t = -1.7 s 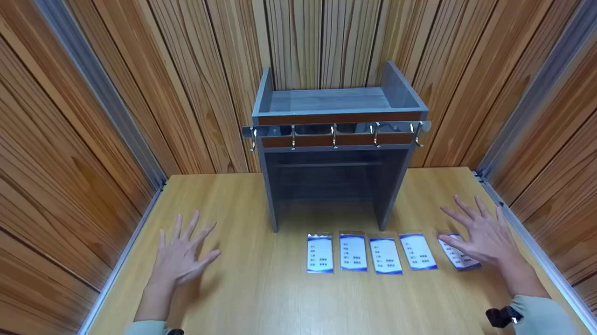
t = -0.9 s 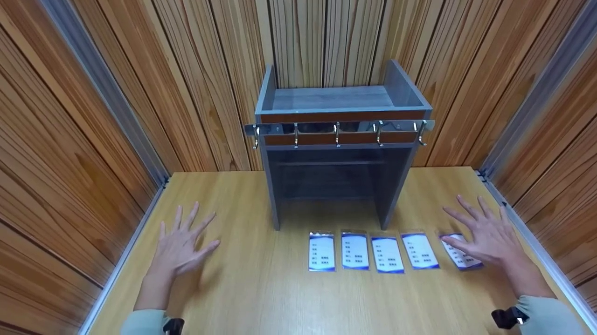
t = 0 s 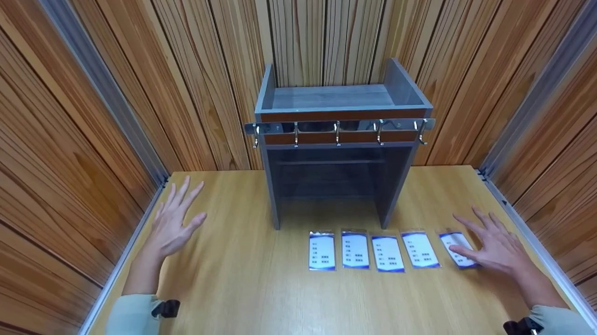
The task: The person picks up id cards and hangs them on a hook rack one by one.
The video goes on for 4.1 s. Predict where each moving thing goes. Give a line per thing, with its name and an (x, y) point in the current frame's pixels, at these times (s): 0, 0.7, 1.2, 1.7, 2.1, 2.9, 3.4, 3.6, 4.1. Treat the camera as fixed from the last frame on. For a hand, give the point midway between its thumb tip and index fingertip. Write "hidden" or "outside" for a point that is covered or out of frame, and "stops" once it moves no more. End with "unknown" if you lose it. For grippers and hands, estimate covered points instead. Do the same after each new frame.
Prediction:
left hand: (210, 199) (205, 175) (206, 166) (211, 160) (214, 149) (221, 135) (232, 127) (240, 124) (254, 120)
right hand: (456, 230) (453, 239) (451, 243) (453, 245) (454, 244) (451, 245) stops

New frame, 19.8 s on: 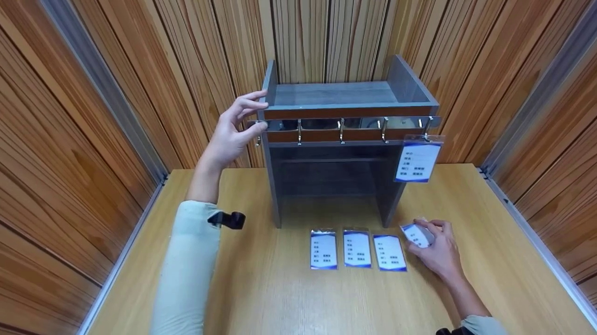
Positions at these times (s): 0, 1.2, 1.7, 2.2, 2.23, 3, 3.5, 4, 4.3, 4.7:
blue and white ID card in clear sleeve: (421, 240) (396, 237) (388, 230) (383, 225) (382, 225) (376, 209) (377, 202) (382, 191) (385, 182) (390, 171)
right hand: (416, 234) (394, 236) (388, 234) (381, 230) (381, 229) (377, 211) (379, 201) (384, 188) (387, 180) (393, 168)

